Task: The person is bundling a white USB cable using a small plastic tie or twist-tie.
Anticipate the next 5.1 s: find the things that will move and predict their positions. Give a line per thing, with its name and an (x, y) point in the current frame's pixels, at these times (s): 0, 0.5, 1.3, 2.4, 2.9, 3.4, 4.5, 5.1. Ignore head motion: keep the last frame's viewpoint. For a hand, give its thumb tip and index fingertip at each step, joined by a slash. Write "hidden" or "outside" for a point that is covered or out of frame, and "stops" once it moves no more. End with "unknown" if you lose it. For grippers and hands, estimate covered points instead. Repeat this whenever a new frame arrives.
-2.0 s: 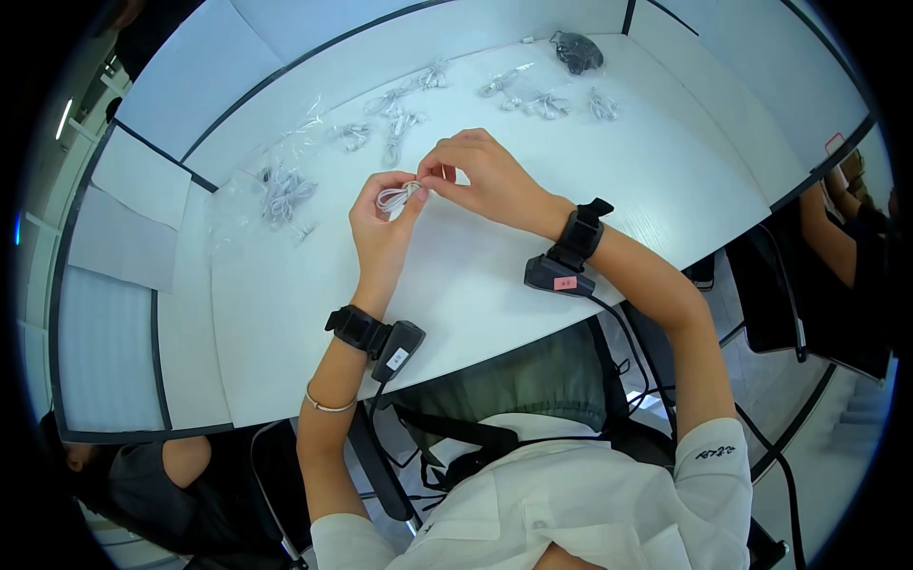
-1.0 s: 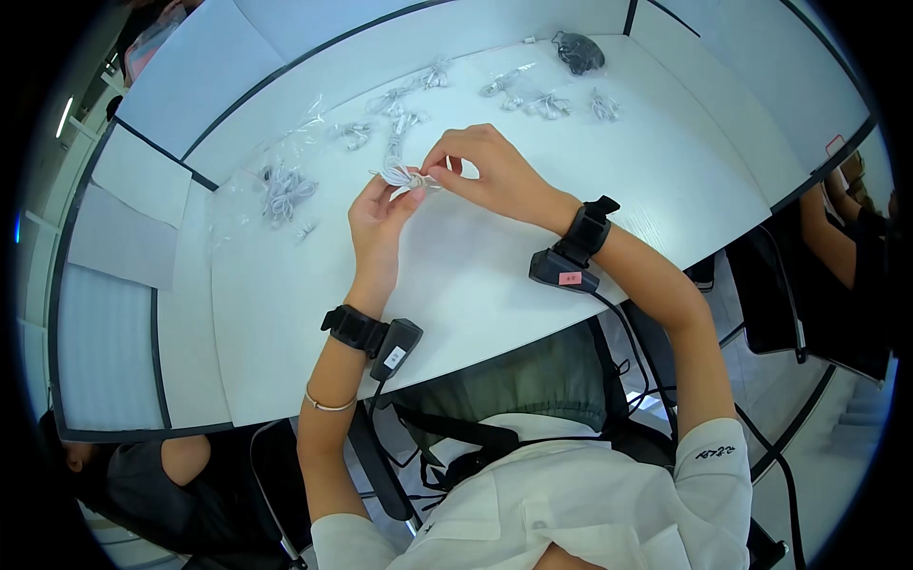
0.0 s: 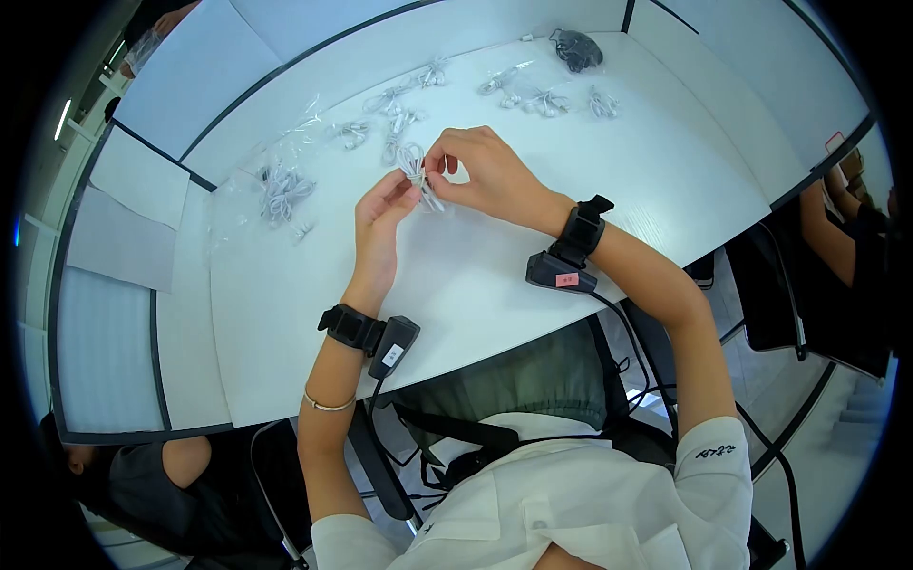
left hand: (417, 187)/(420, 165) (411, 187)/(421, 163) (403, 184)/(417, 153) (413, 191)/(420, 157) (403, 200)/(427, 171) (397, 191)/(405, 179) (418, 188)/(410, 176) (415, 192)/(395, 169)
right hand: (435, 182)/(442, 175) (433, 176)/(440, 165) (428, 169)/(429, 161) (433, 177)/(440, 173) (428, 190)/(438, 182) (423, 196)/(427, 184) (424, 187)/(440, 167) (435, 195)/(432, 185)

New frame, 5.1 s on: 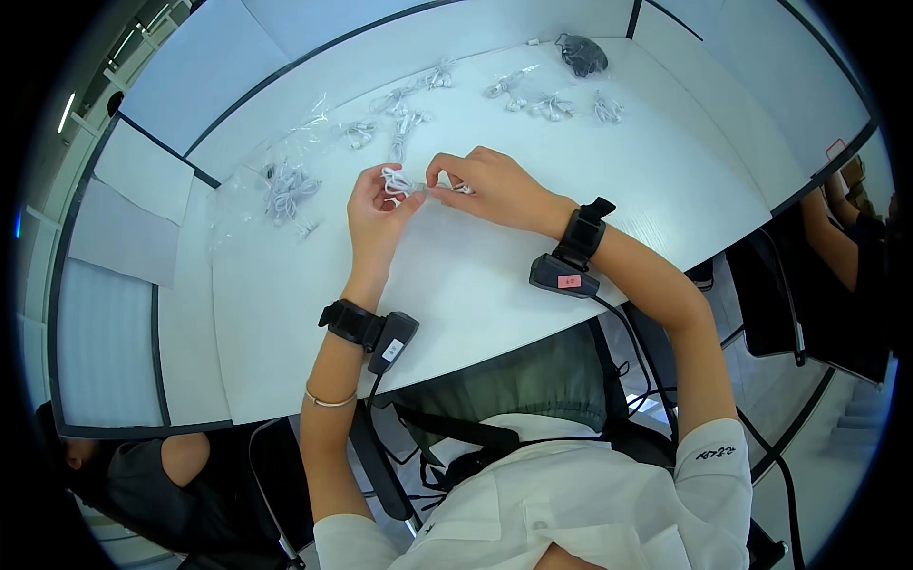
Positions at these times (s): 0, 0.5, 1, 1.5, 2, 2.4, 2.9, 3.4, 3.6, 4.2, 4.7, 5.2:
white earphone cable bundle: (409, 185) (423, 175) (418, 181) (423, 179) (414, 179) (418, 182) (421, 181) (421, 179) (424, 181) (427, 186) stops
left hand: (421, 193)/(402, 169) (423, 183)/(419, 168) (421, 189)/(414, 175) (422, 186)/(419, 173) (421, 184)/(417, 172) (411, 179)/(420, 171) stops
right hand: (441, 196)/(439, 186) (439, 189)/(438, 186) (438, 180)/(446, 156) (440, 186)/(441, 172) (440, 182)/(438, 173) (436, 189)/(434, 176) (437, 185)/(440, 176) (438, 182)/(444, 177) (442, 182)/(445, 177) stops

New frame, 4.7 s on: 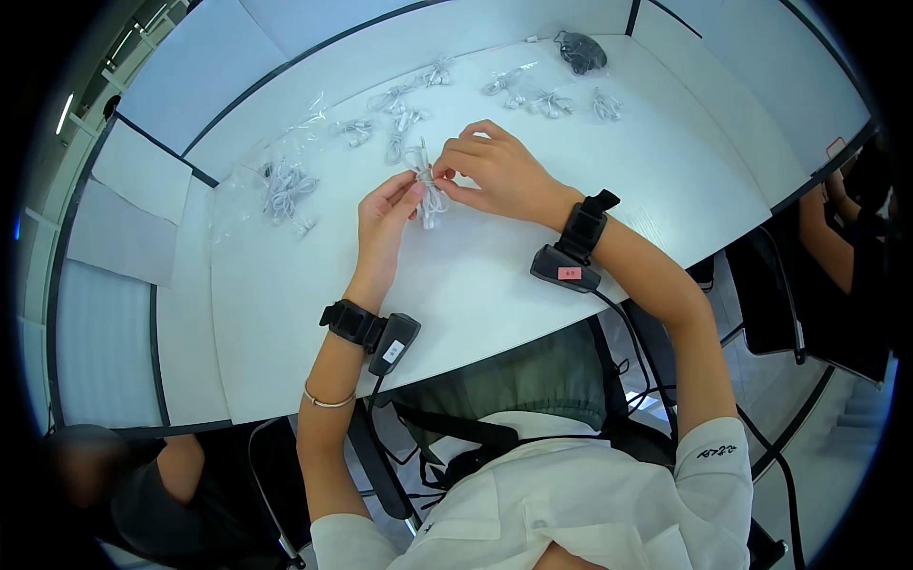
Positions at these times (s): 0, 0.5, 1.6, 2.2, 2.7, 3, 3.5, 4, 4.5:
white earphone cable bundle: (427, 184) (428, 185) (428, 185) (426, 184) (411, 172) (403, 165) (428, 161) stops
left hand: (419, 184)/(422, 172) (422, 187)/(424, 172) (416, 184)/(432, 180) (414, 180)/(434, 185) (408, 178)/(413, 166) (403, 174)/(397, 161) (424, 181)/(417, 168) (413, 180)/(412, 171) (415, 182)/(415, 165)
right hand: (443, 181)/(445, 175) (446, 177)/(449, 175) (445, 175)/(445, 171) (439, 176)/(446, 166) (437, 167)/(436, 189) (427, 180)/(422, 206) (430, 168)/(435, 195) (430, 178)/(430, 194) (431, 184)/(436, 194)

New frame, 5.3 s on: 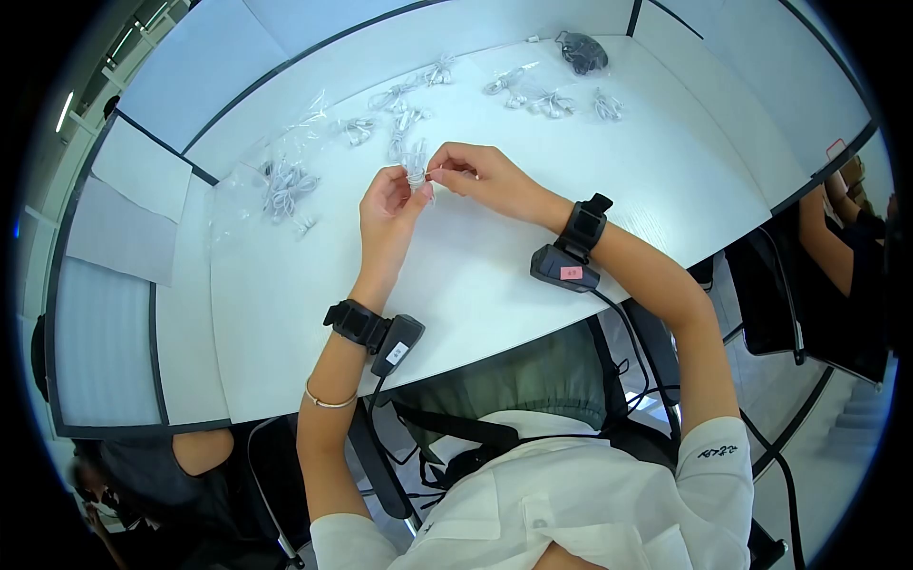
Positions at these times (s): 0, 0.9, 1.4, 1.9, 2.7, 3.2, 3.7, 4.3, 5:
white earphone cable bundle: (417, 171) (420, 190) (425, 196) (438, 197) (440, 200) (442, 199) (441, 188) (442, 191) (424, 188)
left hand: (430, 187)/(419, 171) (411, 180)/(422, 165) (418, 188)/(423, 168) (432, 192)/(429, 189) (435, 189)/(435, 195) (436, 189)/(439, 194) (429, 183)/(433, 188) (434, 186)/(438, 190) (416, 179)/(418, 181)
right hand: (439, 175)/(435, 177) (441, 176)/(442, 168) (442, 187)/(443, 177) (447, 180)/(449, 175) (453, 186)/(450, 180) (447, 185)/(446, 182) (445, 172)/(440, 169) (441, 183)/(435, 162) (433, 185)/(444, 181)

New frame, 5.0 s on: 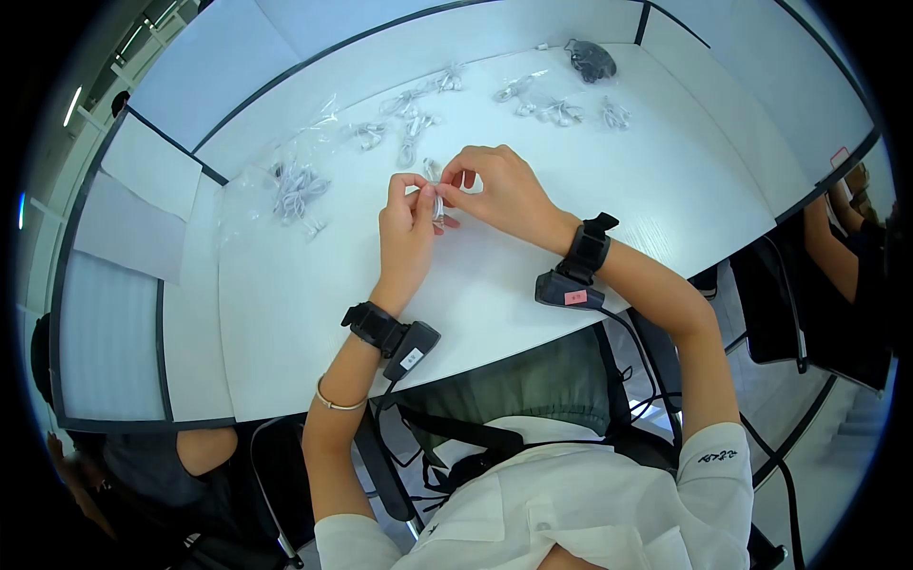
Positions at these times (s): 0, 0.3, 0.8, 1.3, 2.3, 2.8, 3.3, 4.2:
left hand: (428, 185)/(429, 187) (437, 187)/(432, 190) (433, 192)/(431, 193) (419, 186)/(414, 186) (435, 194)/(430, 188) (433, 197)/(427, 189) stops
right hand: (444, 191)/(455, 188) (455, 194)/(461, 191) (455, 199)/(458, 191) (462, 197)/(458, 187) (454, 198)/(461, 194) (459, 197)/(464, 189) (452, 208)/(460, 199) (453, 200)/(459, 193)

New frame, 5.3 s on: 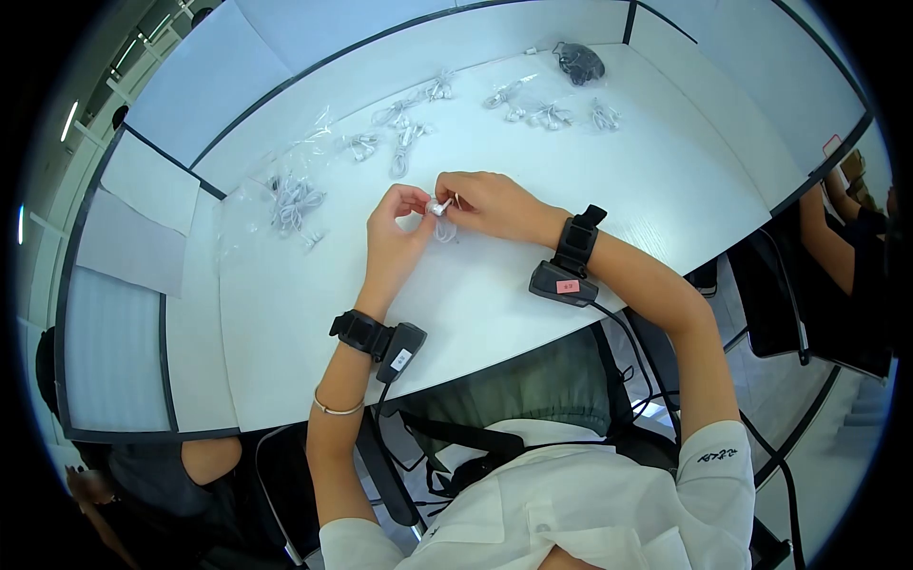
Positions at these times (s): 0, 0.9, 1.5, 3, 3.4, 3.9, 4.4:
white earphone cable bundle: (441, 215) (437, 203) (434, 202) (438, 204) (433, 202) (436, 183) (469, 160)
left hand: (433, 214)/(427, 199) (436, 209)/(428, 192) (419, 199)/(419, 194) (418, 201)/(412, 190) (403, 197)/(402, 196) (406, 201)/(407, 193) (441, 215)/(443, 221)
right hand: (450, 211)/(452, 201) (447, 198)/(452, 193) (447, 201)/(450, 199) (445, 194)/(447, 196) (443, 192)/(445, 193) (465, 144)/(465, 147) (496, 106)/(494, 111)

